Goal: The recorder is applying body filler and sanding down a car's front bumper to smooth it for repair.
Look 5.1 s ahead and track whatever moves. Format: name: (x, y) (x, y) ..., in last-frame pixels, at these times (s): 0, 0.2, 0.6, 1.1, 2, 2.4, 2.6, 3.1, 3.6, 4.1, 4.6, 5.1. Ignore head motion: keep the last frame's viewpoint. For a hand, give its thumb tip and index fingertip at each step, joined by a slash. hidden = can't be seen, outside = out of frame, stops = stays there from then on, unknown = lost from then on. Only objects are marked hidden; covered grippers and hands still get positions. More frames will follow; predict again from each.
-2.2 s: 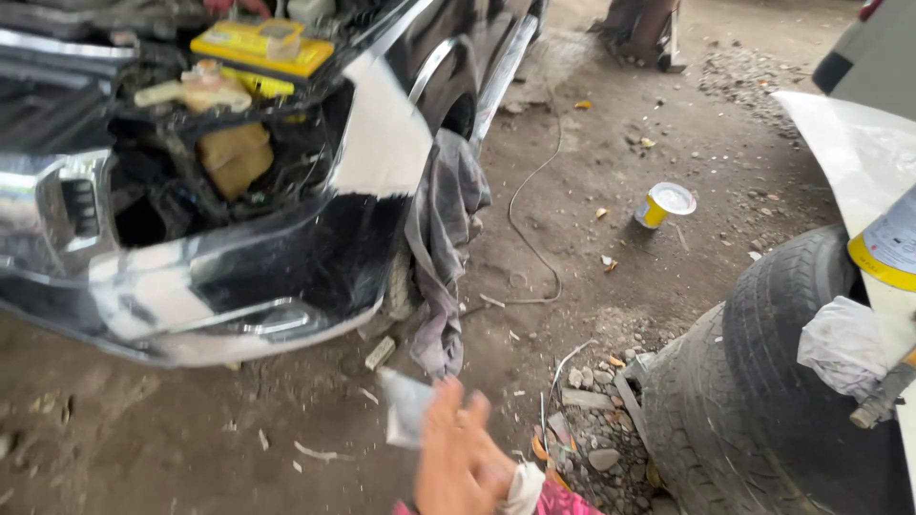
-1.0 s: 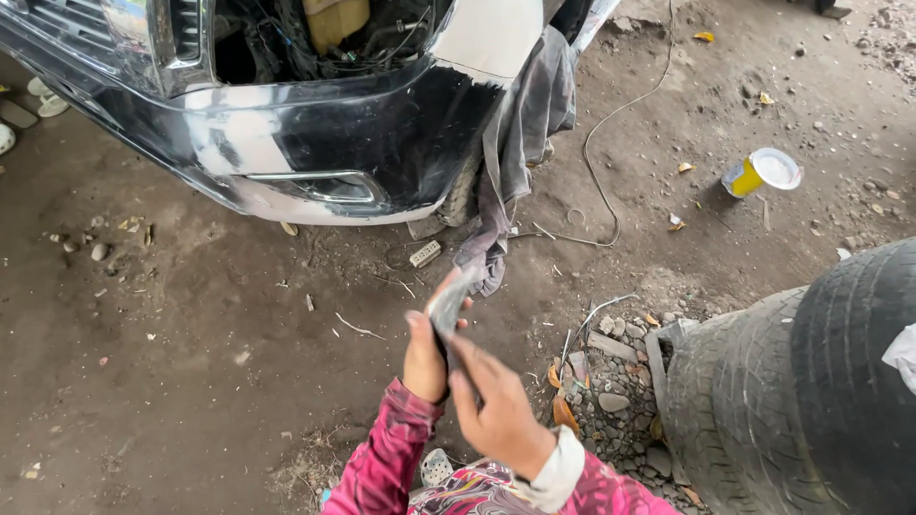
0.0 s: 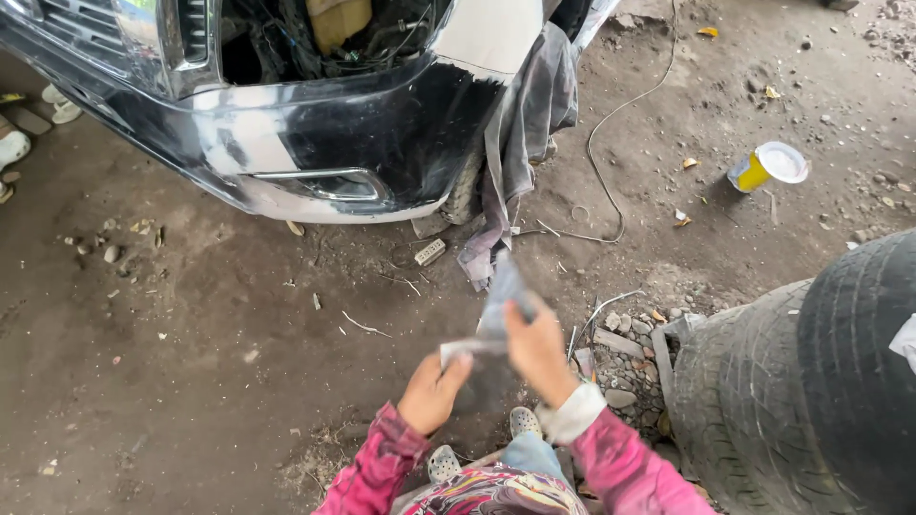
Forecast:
grey metal filler spreader: (469, 358) (426, 342) (459, 343) (429, 329) (420, 345) (436, 371) (424, 362) (455, 337) (487, 312) (468, 329) (479, 344) (439, 351)
silver metal filler spreader: hidden hidden hidden hidden (477, 355) (443, 321) (463, 363) (502, 445) (451, 368) (447, 358) (443, 348) hidden
folded piece of sandpaper: (507, 296) (478, 347) (482, 345) (451, 379) (503, 330) (459, 356) (473, 363) (464, 408) hidden hidden hidden (471, 405)
left hand: (458, 351)/(468, 336) (409, 336)/(424, 331) (451, 328)/(450, 307) (417, 339)/(436, 300) (421, 362)/(426, 335) (429, 374)/(434, 347) (418, 361)/(426, 351) (456, 391)/(457, 377) (432, 354)/(430, 352) (540, 420)/(527, 362) (437, 392)/(439, 312) (447, 389)/(439, 325)
right hand: (504, 317)/(499, 306) (508, 346)/(502, 317) (478, 359)/(477, 327) (444, 375)/(437, 347) (485, 360)/(478, 332) (481, 334)/(476, 328) (462, 384)/(474, 369) (474, 407)/(492, 398) (501, 320)/(483, 326) (546, 340)/(523, 338) (498, 359)/(478, 352) (464, 412)/(458, 386)

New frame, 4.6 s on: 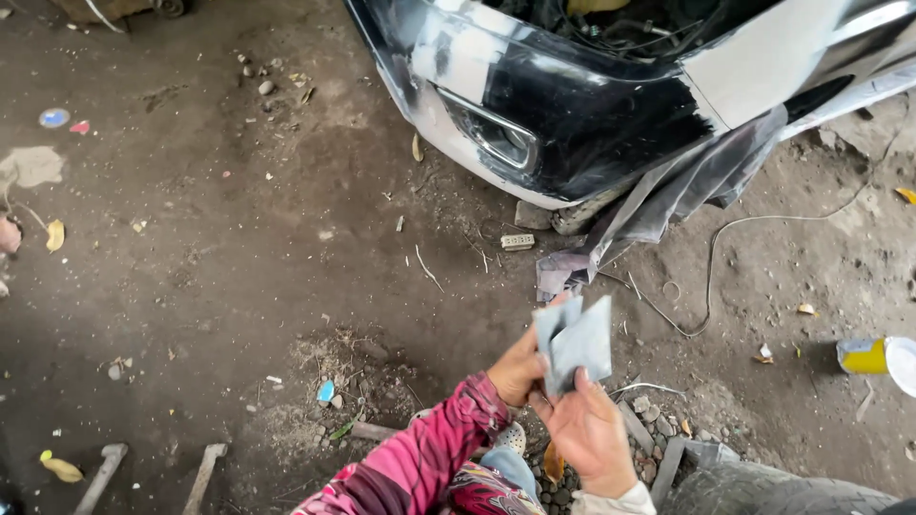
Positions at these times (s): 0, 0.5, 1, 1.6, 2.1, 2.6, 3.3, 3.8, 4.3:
grey metal filler spreader: (582, 345) (548, 329) (589, 328) (636, 305) (568, 370) (561, 391) (644, 375) (661, 375) (732, 358)
silver metal filler spreader: (552, 329) hidden hidden hidden hidden (563, 432) (631, 426) (642, 421) (702, 392)
folded piece of sandpaper: hidden (550, 392) (539, 364) (526, 331) (516, 311) (542, 390) (568, 478) (598, 449) hidden
left hand: (546, 363)/(564, 296) (543, 366)/(556, 307) (548, 381)/(556, 338) (519, 362)/(544, 322) (525, 340)/(533, 310) (552, 359)/(555, 343) (571, 487)/(549, 462) (591, 434)/(580, 397) (705, 375)/(669, 369)
right hand: (595, 369)/(576, 352) (541, 394)/(545, 369) (581, 343)/(580, 338) (635, 317)/(665, 298) (572, 363)/(574, 349) (565, 401)/(567, 397) (662, 393)/(651, 386) (678, 398)/(668, 411) (745, 381)/(730, 372)

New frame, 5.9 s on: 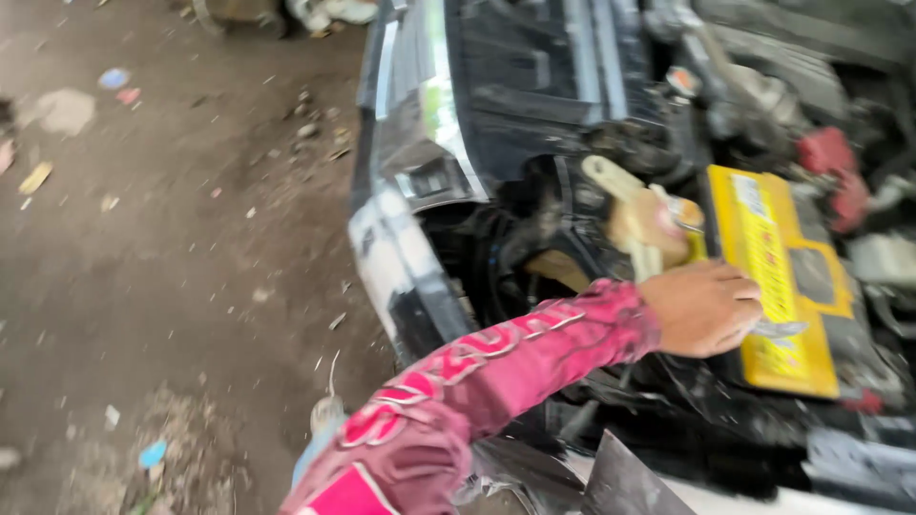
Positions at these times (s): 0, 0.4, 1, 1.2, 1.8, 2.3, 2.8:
grey metal filler spreader: hidden hidden (399, 272) (427, 269) (417, 260) (435, 269) (444, 278)
folded piece of sandpaper: (774, 329) (381, 294) (336, 202) (369, 230) (344, 204) (352, 207) (362, 168)
left hand: (728, 325)/(733, 314) (374, 309)/(371, 300) (342, 220)/(337, 200) (371, 242)/(358, 222) (357, 222)/(352, 213) (360, 211)/(350, 193) (369, 190)/(362, 170)

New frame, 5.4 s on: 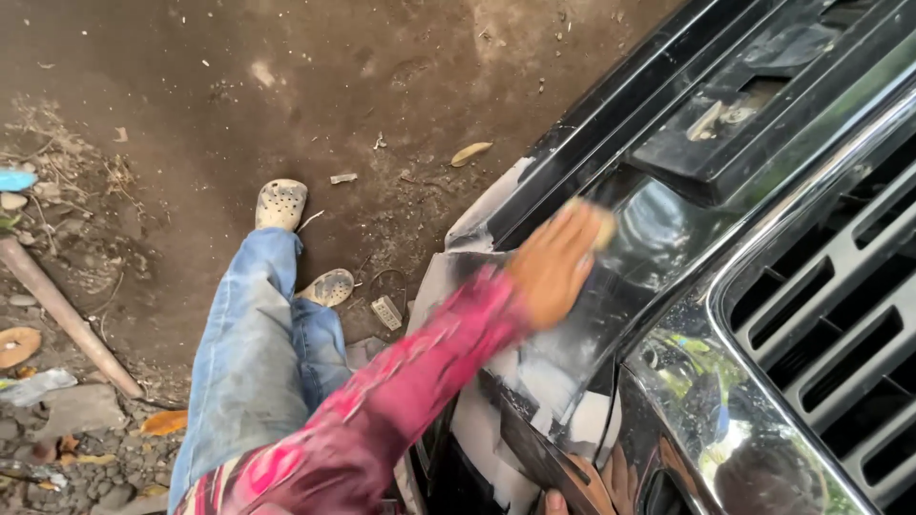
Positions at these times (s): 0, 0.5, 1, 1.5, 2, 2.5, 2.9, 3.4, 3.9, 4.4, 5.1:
grey metal filler spreader: hidden hidden (561, 447) (561, 455) (557, 454) (548, 455) (550, 463) (535, 489) (520, 473) (536, 448) (524, 479)
silver metal filler spreader: hidden hidden hidden hidden hidden hidden hidden outside outside (496, 498) outside
folded piece of sandpaper: (593, 225) (575, 317) (561, 322) (597, 312) (604, 280) (632, 276) (539, 365) (534, 398) (530, 425) (540, 434) (560, 450)
left hand: (586, 269)/(592, 224) (570, 344)/(590, 295) (561, 357)/(577, 311) (585, 348)/(606, 297) (607, 333)/(614, 270) (623, 330)/(639, 268) (519, 394)/(543, 364) (548, 392)/(563, 348) (655, 306)/(661, 234) (650, 303)/(652, 231) (538, 452)/(559, 454)

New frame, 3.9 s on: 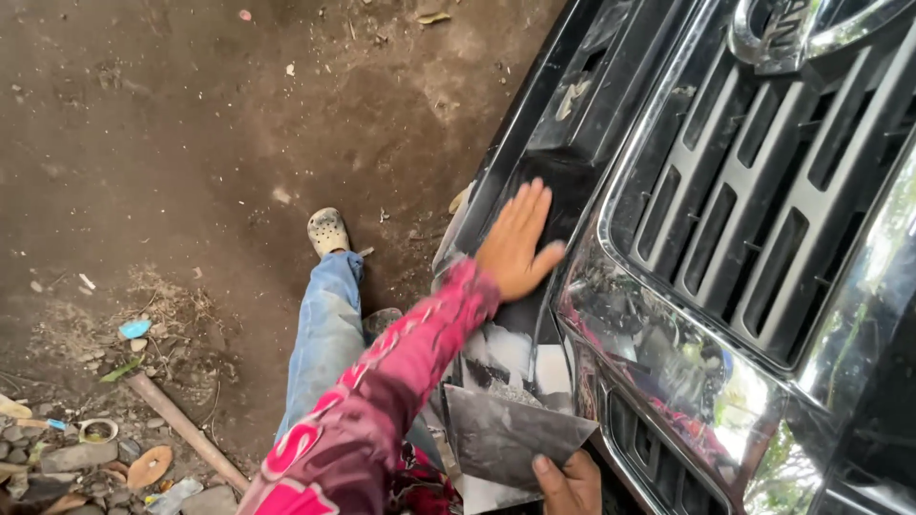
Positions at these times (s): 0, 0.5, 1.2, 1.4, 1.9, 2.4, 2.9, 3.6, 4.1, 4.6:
grey metal filler spreader: (512, 436) (519, 409) (492, 427) (501, 419) (535, 435) (524, 419) (535, 422) (526, 421) (512, 415) (516, 435)
silver metal filler spreader: (491, 494) (491, 461) (491, 490) (495, 482) (514, 496) (500, 474) (506, 475) (498, 461) (488, 456) (489, 476)
folded piece of sandpaper: (512, 392) (506, 389) (494, 382) (499, 350) (536, 263) (539, 232) (472, 306) (450, 275) (458, 259) (492, 211)
left hand: (559, 247)/(541, 189) (552, 246)/(534, 189) (470, 385)/(500, 389) (483, 349)/(495, 347) (541, 317)/(530, 263) (542, 305)/(535, 253) (486, 336)/(467, 285) (466, 301)/(451, 262) (477, 294)/(461, 253) (507, 242)/(491, 208)
right hand: (540, 458)/(536, 434) (542, 435)/(538, 412) (532, 432)/(509, 409) (537, 428)/(520, 403) (562, 448)/(550, 418) (550, 443)/(542, 411) (553, 444)/(549, 411) (542, 444)/(541, 416) (533, 446)/(533, 416) (536, 452)/(536, 424)

